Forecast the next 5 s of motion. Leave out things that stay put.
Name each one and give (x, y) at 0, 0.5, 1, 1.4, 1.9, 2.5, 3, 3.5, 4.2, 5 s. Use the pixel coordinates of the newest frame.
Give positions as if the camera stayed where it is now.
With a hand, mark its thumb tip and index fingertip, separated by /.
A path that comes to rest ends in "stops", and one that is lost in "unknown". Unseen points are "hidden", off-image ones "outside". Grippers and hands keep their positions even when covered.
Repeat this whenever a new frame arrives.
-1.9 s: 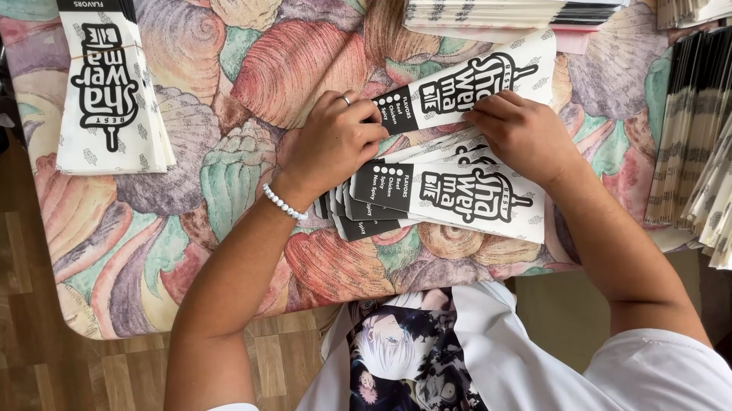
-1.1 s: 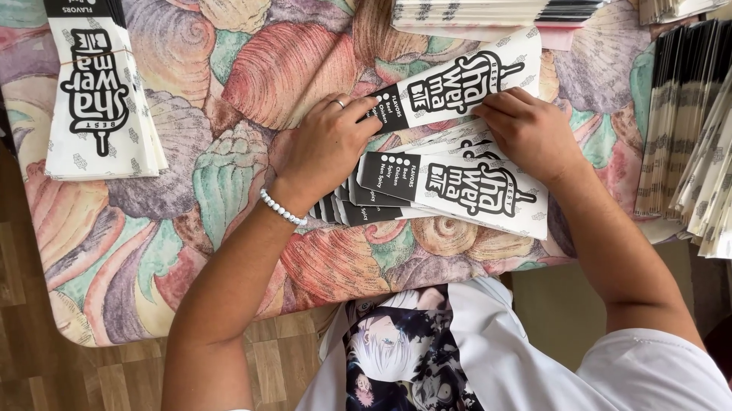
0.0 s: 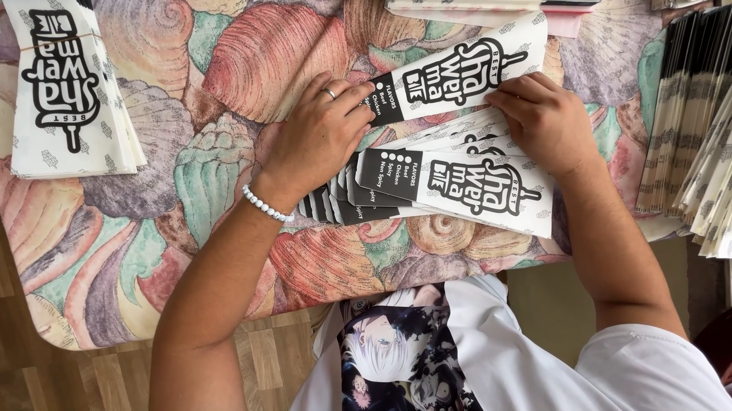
left hand: (365, 125)/(369, 119) (359, 118)/(367, 118) (362, 126)/(385, 122) (343, 123)/(387, 118) (366, 124)/(384, 118) (369, 119)/(390, 116) (377, 124)/(395, 117) (375, 129)/(397, 124) (363, 120)/(388, 117) (376, 134)/(383, 116)
right hand: (503, 101)/(488, 95) (505, 101)/(492, 97) (507, 100)/(491, 98) (512, 100)/(498, 96) (509, 95)/(496, 97) (470, 89)/(452, 88) (475, 59)/(468, 57) (521, 70)/(507, 67) (452, 84)/(416, 69) (542, 39)/(519, 27)

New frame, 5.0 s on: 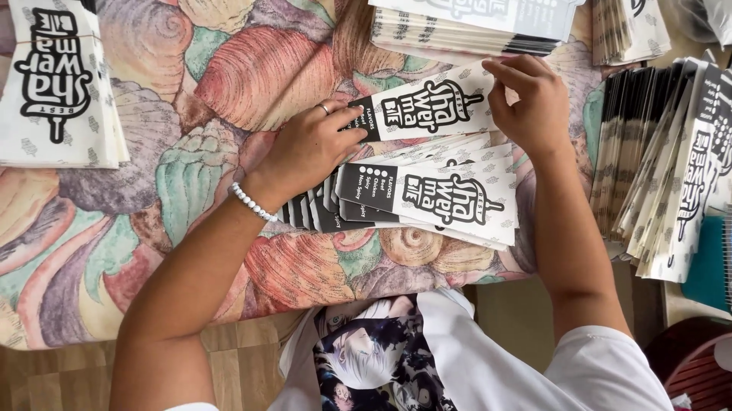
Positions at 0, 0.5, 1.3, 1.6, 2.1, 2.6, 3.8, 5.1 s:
stack of black-and-white shawarma wrappers: (417, 198) (417, 198) (417, 198) (417, 198) (417, 198) (417, 198) (420, 196) (411, 180)
black-and-white shawarma wrapper: (421, 106) (424, 113) (437, 122) (443, 114) (452, 116) (504, 83) (464, 215) hidden
black-and-white shawarma wrapper: hidden hidden hidden hidden (435, 151) (409, 169) hidden hidden
left hand: (355, 149)/(363, 133) (349, 104)/(351, 105) (338, 141)/(342, 143) (342, 155)/(341, 138) (337, 137)/(335, 115) (341, 153)/(331, 134) (388, 214)/(401, 203) (371, 223)/(408, 145)
right hand: (502, 79)/(483, 67) (483, 104)/(514, 42) (485, 97)/(493, 79) (511, 95)/(518, 78) (522, 91)/(537, 71) (612, 86)/(635, 66) (508, 235)/(508, 199) (478, 218)/(525, 138)

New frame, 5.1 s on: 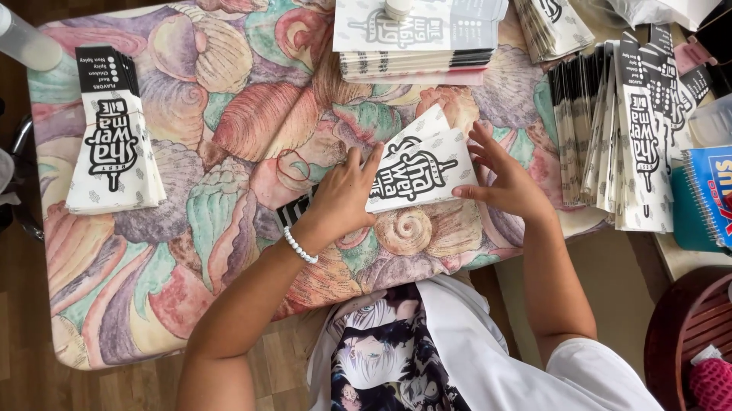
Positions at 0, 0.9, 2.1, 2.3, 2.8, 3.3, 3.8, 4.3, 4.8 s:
stack of black-and-white shawarma wrappers: (395, 180) (412, 180) (405, 184) (404, 180) (393, 168) (383, 104) (393, 133) (401, 132) (393, 123)
left hand: (362, 216)/(380, 145) (355, 211)/(349, 157) (343, 212)/(348, 188) (353, 214)/(350, 190) (347, 188)/(323, 160) (394, 134)/(353, 110) (373, 147)/(347, 131) (372, 154)/(363, 139) (364, 144)/(368, 133)
right hand: (455, 197)/(476, 123) (461, 172)/(484, 114) (464, 190)/(498, 111) (415, 212)/(433, 150) (388, 172)/(369, 166) (396, 133)/(388, 104) (403, 127)/(397, 97) (414, 122)/(406, 103) (412, 119)/(411, 114)

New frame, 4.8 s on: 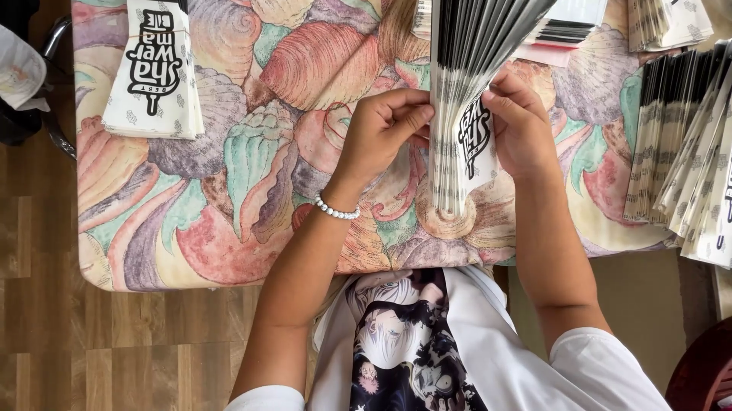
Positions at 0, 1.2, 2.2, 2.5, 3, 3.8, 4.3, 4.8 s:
stack of black-and-white shawarma wrappers: (467, 97) (447, 110) (459, 120) (456, 118) (463, 115) (464, 122) (454, 125) (456, 123)
left hand: (431, 116)/(439, 104) (422, 100)/(419, 102) (418, 138)/(424, 114) (404, 126)/(422, 103) (391, 140)/(405, 75) (391, 152)/(393, 112) (392, 150)/(406, 106) (419, 151)/(416, 130)
right hand: (485, 96)/(486, 90) (455, 106)/(444, 88) (451, 102)/(455, 81) (463, 153)/(454, 75) (490, 171)/(541, 48) (508, 142)/(562, 74) (433, 150)/(434, 102) (436, 157)/(436, 102)

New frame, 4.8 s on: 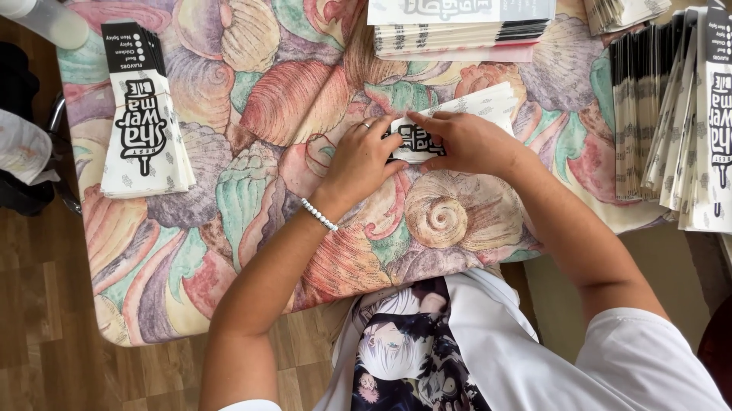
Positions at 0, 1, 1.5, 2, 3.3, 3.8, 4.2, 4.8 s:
stack of black-and-white shawarma wrappers: (432, 134) (427, 137) (424, 136) (432, 134) (423, 55) (404, 100) (415, 97) (420, 100)
left hand: (402, 165)/(396, 146) (405, 165)/(399, 146) (419, 166)/(399, 147) (412, 169)/(408, 118) (424, 84)/(413, 72) (404, 128)/(391, 144) (435, 153)/(445, 62) (402, 133)/(420, 85)
right hand: (418, 169)/(409, 117) (443, 174)/(427, 114) (436, 149)/(442, 138) (436, 170)/(416, 103) (444, 68)/(440, 68) (425, 91)/(411, 77) (665, 77)/outside (690, 108)/(693, 127)

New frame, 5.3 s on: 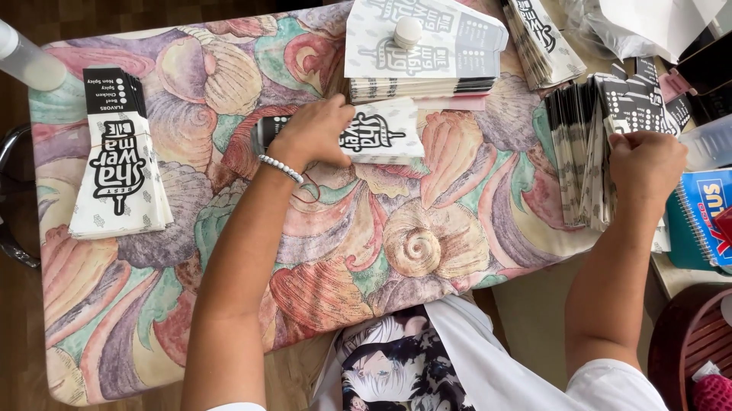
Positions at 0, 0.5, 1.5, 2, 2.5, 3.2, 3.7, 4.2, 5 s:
stack of black-and-white shawarma wrappers: (345, 132) (336, 130) (326, 130) stops
black-and-white shawarma wrapper: (638, 131) (639, 135) (392, 166) (393, 169) (466, 110) (440, 136) (411, 186) (396, 210) (396, 208)
black-and-white shawarma wrapper: hidden hidden (391, 201) (391, 199) (384, 195) (367, 213) (367, 213) hidden hidden
black-and-white shawarma wrapper: hidden hidden hidden hidden hidden (381, 192) (398, 167) (399, 177) (401, 176)
left hand: (345, 167)/(340, 136) (364, 172)/(348, 108) (340, 196)/(333, 189) (322, 190)/(311, 179) (343, 231)/(336, 210) (312, 187)/(308, 179) (315, 198)/(312, 196) (355, 235)/(350, 207) (360, 225)/(357, 197)
right hand: (614, 136)/(619, 138) (685, 110)/(680, 116) (428, 152)/(440, 106) (432, 145)/(438, 137) (512, 108)/(509, 115) (507, 119)/(498, 110) (466, 183)/(440, 163) (598, 172)/(618, 183) (614, 154)/(621, 153)

